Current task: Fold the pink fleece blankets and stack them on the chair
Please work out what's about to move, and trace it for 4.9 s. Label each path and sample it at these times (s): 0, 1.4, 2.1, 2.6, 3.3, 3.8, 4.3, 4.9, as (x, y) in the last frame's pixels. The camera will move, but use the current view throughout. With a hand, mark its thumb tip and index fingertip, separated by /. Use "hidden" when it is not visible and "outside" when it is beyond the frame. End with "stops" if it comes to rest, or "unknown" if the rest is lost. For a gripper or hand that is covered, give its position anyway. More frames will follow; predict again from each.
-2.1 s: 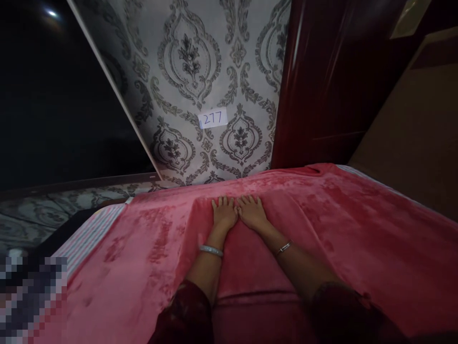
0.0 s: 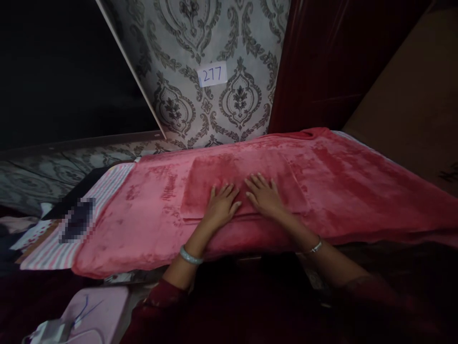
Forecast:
left hand: (237, 202)/(237, 189) (202, 209)/(197, 196) (219, 189)/(224, 175) (215, 172)/(211, 162) (211, 163)/(213, 159) (221, 170)/(214, 162) stops
right hand: (245, 194)/(243, 182) (205, 215)/(198, 204) (205, 216)/(195, 205) (205, 216)/(194, 204) (219, 175)/(213, 167) (255, 176)/(260, 165) (237, 167)/(234, 158) (264, 159)/(268, 153)

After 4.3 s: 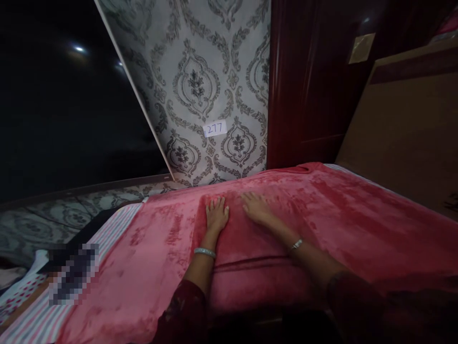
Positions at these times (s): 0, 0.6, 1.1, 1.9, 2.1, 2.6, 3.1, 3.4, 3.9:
left hand: (227, 207)/(224, 198) (227, 208)/(223, 199) (243, 200)/(235, 193) (223, 201)/(217, 196) (222, 201)/(217, 196) (235, 251)/(236, 228) (254, 274)/(258, 247) (253, 272)/(258, 250) (251, 270)/(257, 250)
right hand: (244, 205)/(240, 196) (270, 195)/(273, 189) (270, 197)/(272, 191) (271, 197)/(274, 191) (271, 196)/(273, 190) (264, 235)/(260, 218) (270, 245)/(265, 226) (282, 251)/(275, 231) (303, 248)/(303, 230)

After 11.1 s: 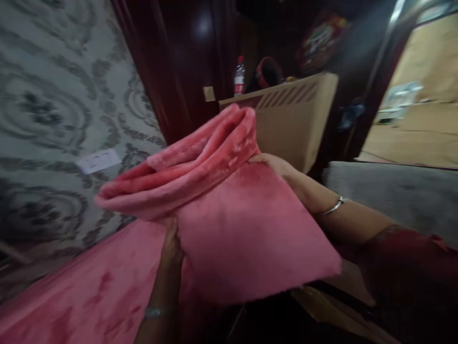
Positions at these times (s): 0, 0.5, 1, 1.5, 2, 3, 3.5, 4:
small folded pink fleece blanket: (222, 196) (347, 172) (409, 192) (435, 193) (434, 193) (416, 190) stops
left hand: (176, 215)/(181, 210) (270, 143)/(269, 146) (343, 151)/(337, 147) (352, 145)/(338, 134) (358, 146)/(346, 133) outside (366, 250)/(373, 246) (197, 250)/(190, 236)
right hand: (245, 164)/(238, 161) outside/(452, 101) outside outside outside (437, 145)/(413, 142) unknown

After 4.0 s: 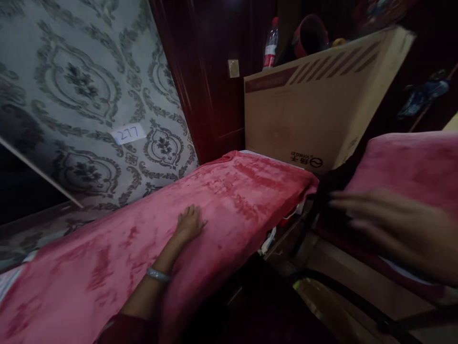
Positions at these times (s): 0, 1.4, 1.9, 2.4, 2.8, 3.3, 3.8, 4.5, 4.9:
large pink fleece blanket: (172, 244) (172, 244) (172, 244) (172, 244) (171, 227) (175, 229) (168, 239) (167, 237) (175, 237)
left hand: (204, 221)/(200, 208) (31, 325)/(28, 320) (79, 290)/(80, 289) (71, 292)/(78, 293) (62, 295)/(71, 292) (53, 294)/(61, 291) (3, 339)/(2, 339) (15, 324)/(17, 312) (77, 304)/(86, 292)

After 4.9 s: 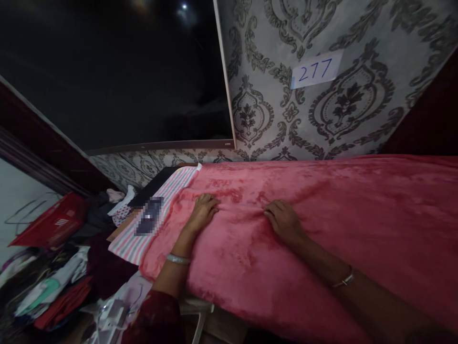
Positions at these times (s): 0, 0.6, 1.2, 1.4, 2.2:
large pink fleece blanket: (333, 239) (386, 254) (435, 280) outside outside
left hand: (216, 208)/(220, 205) (204, 193)/(205, 190) (195, 179)/(195, 173) (193, 174)/(192, 166) (203, 176)/(198, 177)
right hand: (266, 210)/(263, 215) (290, 207)/(286, 203) (345, 225)/(345, 199) (347, 218)/(345, 199) outside

